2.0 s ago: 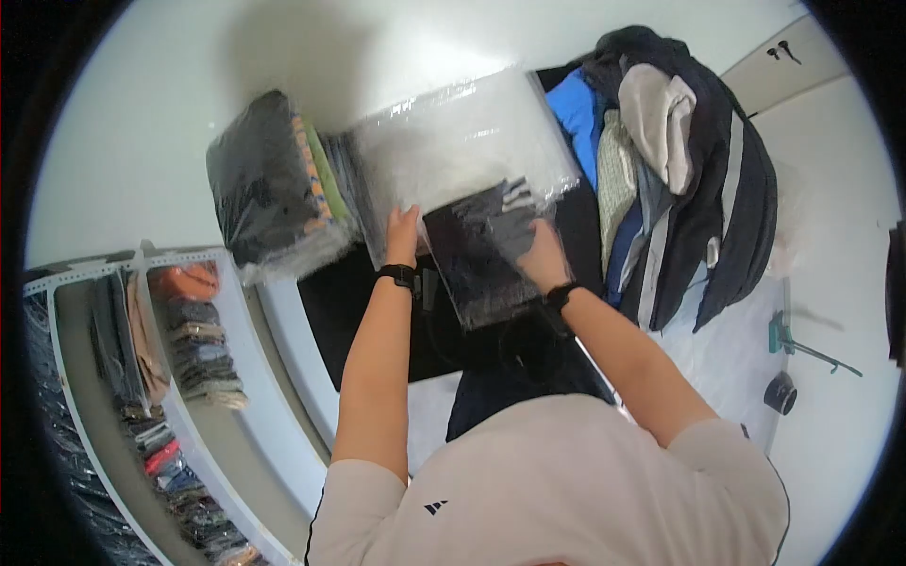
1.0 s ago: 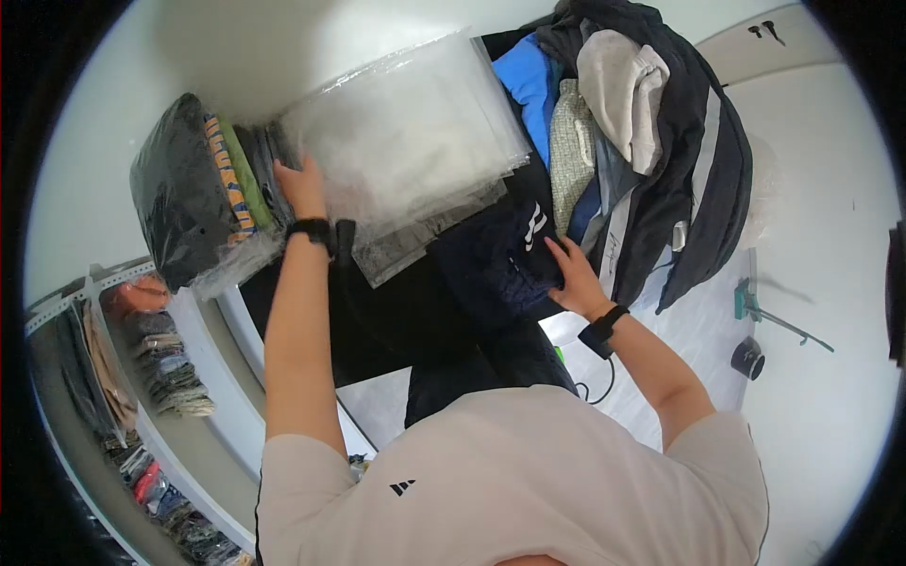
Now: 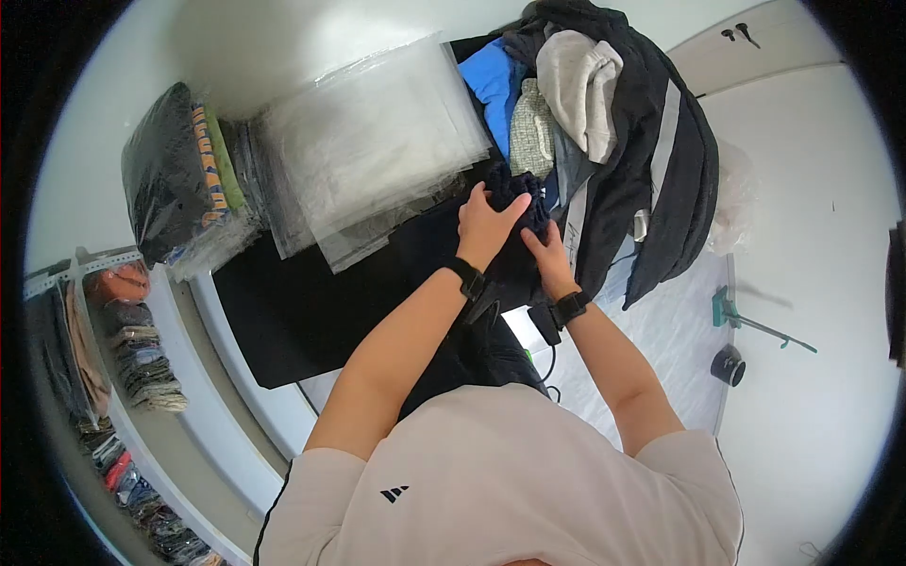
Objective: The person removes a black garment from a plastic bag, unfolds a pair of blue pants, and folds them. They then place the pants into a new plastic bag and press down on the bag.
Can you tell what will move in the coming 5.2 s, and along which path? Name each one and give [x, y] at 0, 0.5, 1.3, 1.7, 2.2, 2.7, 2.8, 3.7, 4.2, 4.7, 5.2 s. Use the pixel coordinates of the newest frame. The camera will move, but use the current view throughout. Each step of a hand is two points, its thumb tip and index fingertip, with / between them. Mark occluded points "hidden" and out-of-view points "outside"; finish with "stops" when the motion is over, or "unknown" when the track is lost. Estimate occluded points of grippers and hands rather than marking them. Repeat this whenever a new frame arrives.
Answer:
navy pants with white stripes: [484, 233] [487, 241] [396, 286] [345, 309] [343, 308] [396, 284] [407, 279] [430, 281] [433, 281] [433, 268] [479, 274]
left hand: [525, 198]/[480, 185] [486, 231]/[477, 210] [263, 328]/[266, 328] [278, 334]/[271, 332] [272, 341]/[267, 322] [409, 308]/[367, 275] [428, 309]/[394, 274] [397, 307]/[397, 302] [427, 302]/[429, 276] [371, 252]/[371, 236] [374, 258]/[382, 229]
right hand: [521, 234]/[532, 217] [534, 229]/[535, 220] [544, 234]/[542, 226] [431, 293]/[427, 252] [396, 313]/[369, 284] [452, 272]/[445, 273] [468, 247]/[454, 261] [468, 253]/[468, 248] [477, 298]/[471, 297] [447, 289]/[452, 269] [516, 275]/[508, 261]

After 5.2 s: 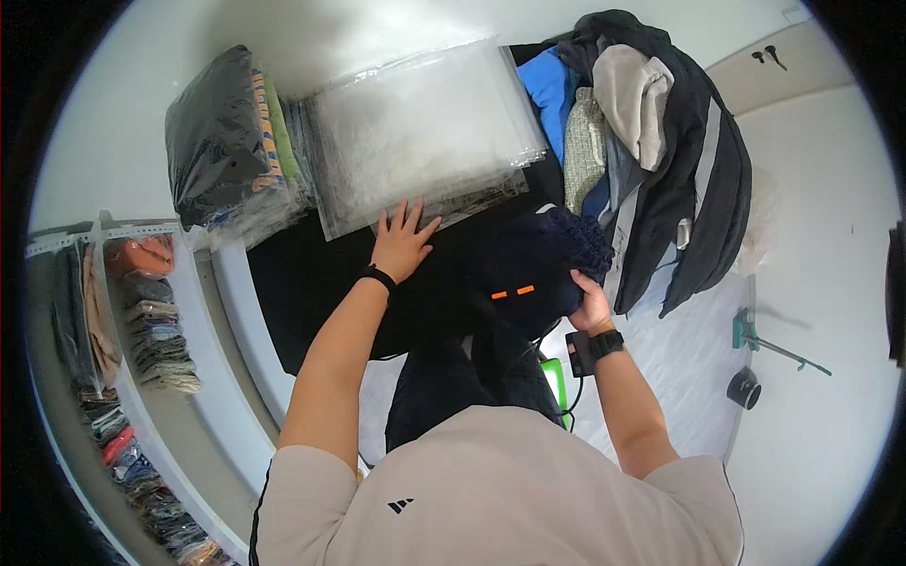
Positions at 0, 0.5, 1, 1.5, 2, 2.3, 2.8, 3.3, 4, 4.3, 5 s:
navy pants with white stripes: [535, 269] [484, 304] [475, 290] [485, 262] [475, 251] [479, 223] [478, 193] [427, 170] [411, 157] [412, 177] [423, 207]
clear plastic bag: [439, 170] [451, 195] [435, 202] [460, 197] [461, 200] [461, 197] [477, 211] [445, 206] [442, 201] [439, 227] [443, 245]
left hand: [428, 246]/[438, 218] [432, 253]/[449, 229] [427, 277]/[442, 249] [447, 278]/[458, 254] [414, 267]/[414, 266] [413, 271]/[420, 283] [455, 300]/[449, 310] [437, 309]/[440, 318] [426, 309]/[430, 319] [399, 330]/[398, 336] [367, 293]/[373, 296]
right hand: [572, 272]/[563, 258] [510, 282]/[495, 274] [496, 260]/[487, 270] [515, 228]/[502, 239] [501, 259]/[502, 238] [500, 228]/[491, 221] [490, 208]/[472, 204] [440, 190]/[432, 200] [437, 190]/[439, 184] [529, 303]/[522, 303] [530, 232]/[528, 243]

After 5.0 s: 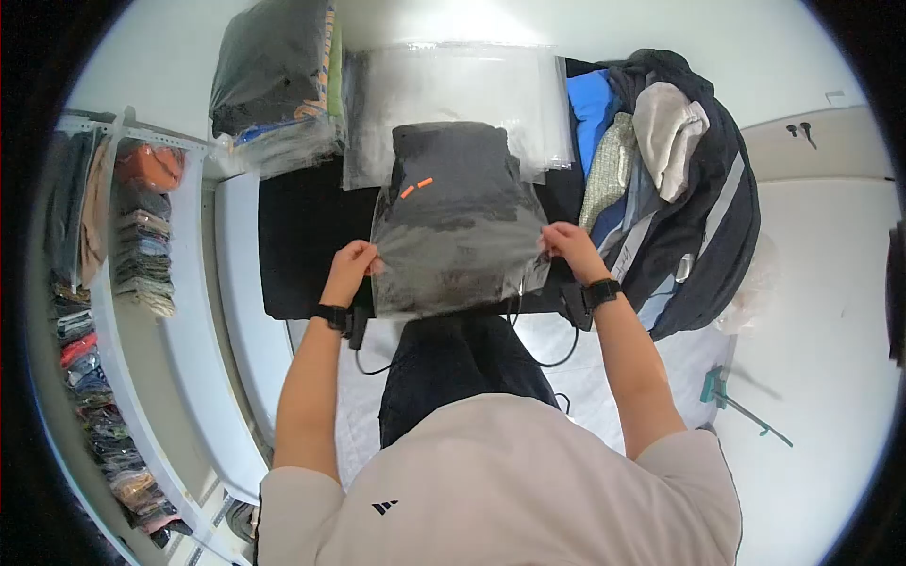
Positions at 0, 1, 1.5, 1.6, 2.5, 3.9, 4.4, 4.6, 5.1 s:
navy pants with white stripes: [453, 177] [450, 219] [462, 178] [470, 178] [473, 231] [473, 223] [476, 208] [476, 207] [478, 220]
clear plastic bag: [456, 224] [448, 193] [463, 173] [470, 178] [476, 227] [472, 224] [474, 213] stops
left hand: [374, 248]/[378, 253] [324, 212]/[340, 213] [338, 176]/[353, 194] [353, 199]/[364, 216] [401, 243]/[409, 259] [471, 241]/[474, 204] [474, 230]/[479, 192] stops
right hand: [545, 228]/[540, 239] [583, 191]/[566, 195] [587, 174]/[566, 187] [580, 194]/[562, 208] [486, 255]/[484, 230] [485, 239]/[476, 214] [492, 230]/[482, 206] stops

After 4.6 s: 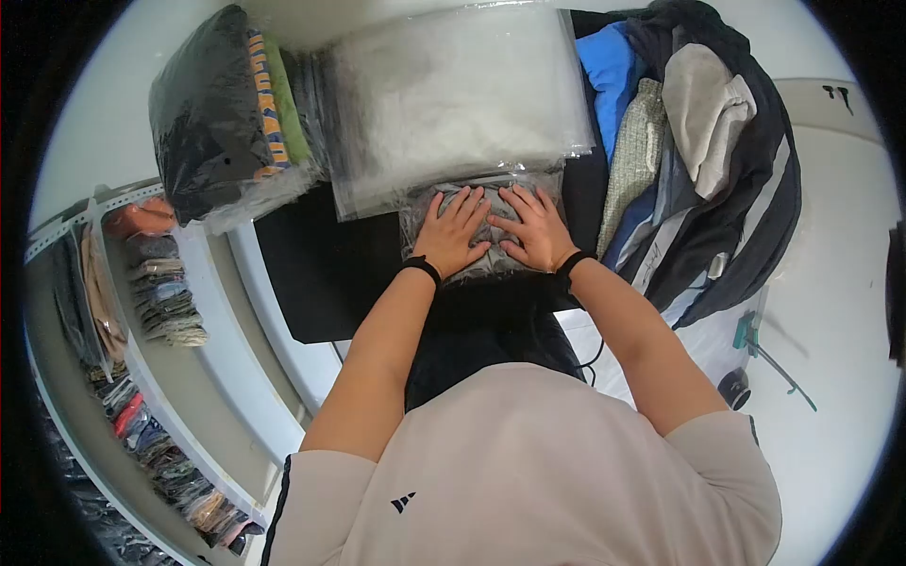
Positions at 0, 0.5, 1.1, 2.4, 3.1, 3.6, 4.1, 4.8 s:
navy pants with white stripes: [484, 231] [488, 243] [482, 238] [485, 268] [446, 235] [455, 252] [457, 254] [450, 303]
clear plastic bag: [484, 226] [488, 235] [482, 232] [485, 260] [446, 235] [455, 252] [457, 254] [450, 303]
left hand: [487, 244]/[486, 201] [483, 248]/[489, 208] [476, 261]/[479, 222] [419, 292]/[418, 283] [394, 271]/[388, 257] [394, 273]/[396, 277] [399, 280]/[396, 272] [391, 325]/[388, 318]
right hand: [507, 243]/[494, 220] [508, 247]/[495, 223] [503, 244]/[488, 220] [546, 240]/[536, 214] [520, 248]/[523, 243] [518, 271]/[522, 266] [521, 277]/[523, 269] [534, 283]/[541, 285]

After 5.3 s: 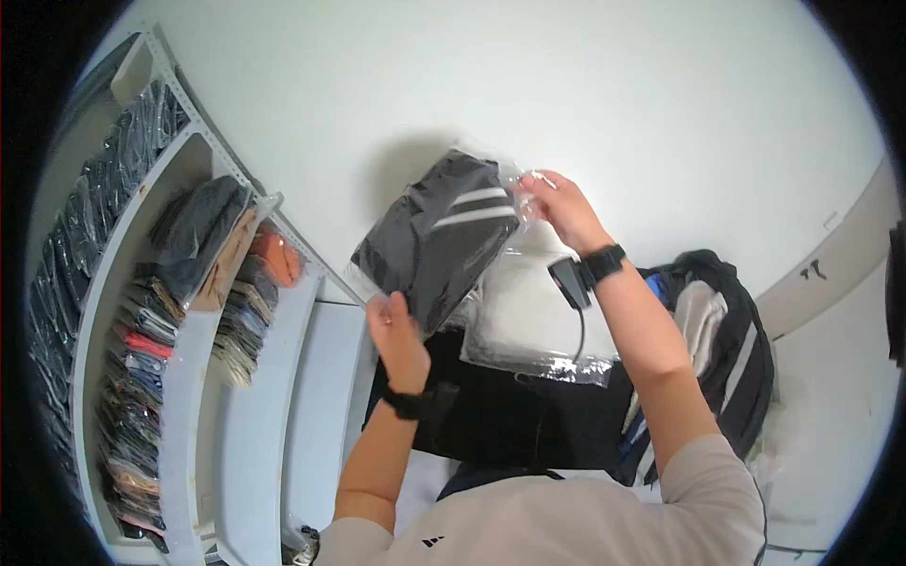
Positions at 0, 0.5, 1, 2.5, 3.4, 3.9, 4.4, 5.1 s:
navy pants with white stripes: [436, 238] [434, 224] [432, 228] [564, 419] [552, 420] [554, 418] [596, 370] [539, 408]
clear plastic bag: [439, 238] [437, 224] [435, 228] [539, 418] [524, 420] [527, 423] [560, 372] [509, 411]
left hand: [400, 297]/[398, 300] [437, 270]/[435, 275] [426, 269]/[431, 273] [463, 379]/[460, 378] [461, 412]/[439, 398] [462, 390]/[455, 374] [462, 374]/[461, 371] [446, 402]/[444, 394]
right hand: [527, 181]/[520, 182] [461, 244]/[472, 226] [467, 246]/[478, 241] [601, 425]/[601, 419] [583, 440]/[580, 429] [585, 426]/[584, 424] [621, 397]/[621, 377] [583, 410]/[579, 405]

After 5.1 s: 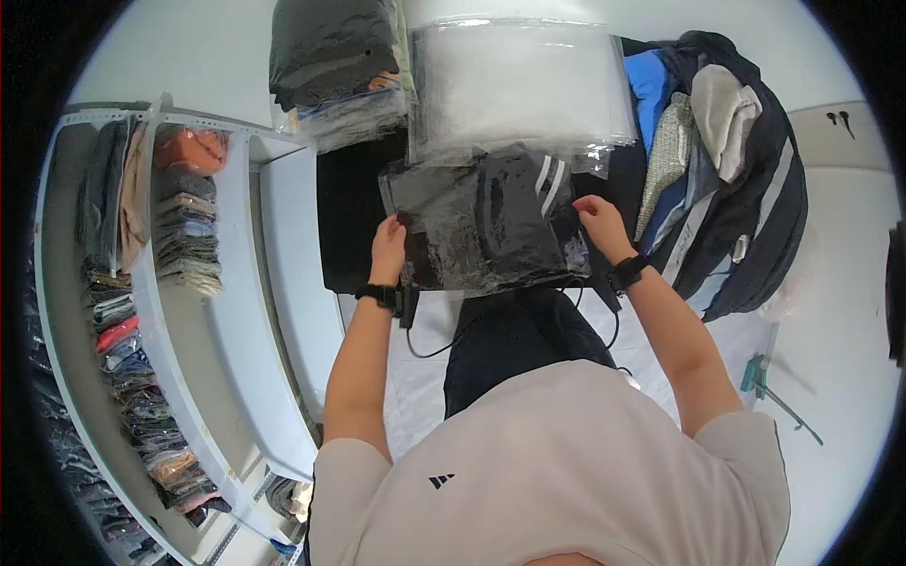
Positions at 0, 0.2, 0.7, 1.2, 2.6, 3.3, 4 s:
navy pants with white stripes: [524, 212] [522, 211] [518, 203] [508, 200] [544, 207] [533, 195] [514, 191]
clear plastic bag: [484, 222] [484, 221] [477, 219] [477, 206] [526, 209] [500, 209] [484, 213]
left hand: [403, 227]/[398, 216] [406, 206]/[401, 198] [392, 199]/[389, 205] [392, 197]/[401, 212] [553, 208]/[573, 189] [439, 216]/[448, 183] [415, 215]/[415, 208]
right hand: [583, 212]/[577, 205] [577, 207]/[571, 200] [516, 216]/[510, 213] [391, 260]/[420, 256] [457, 253]/[468, 260] [558, 252]/[563, 260] [560, 192]/[593, 189]

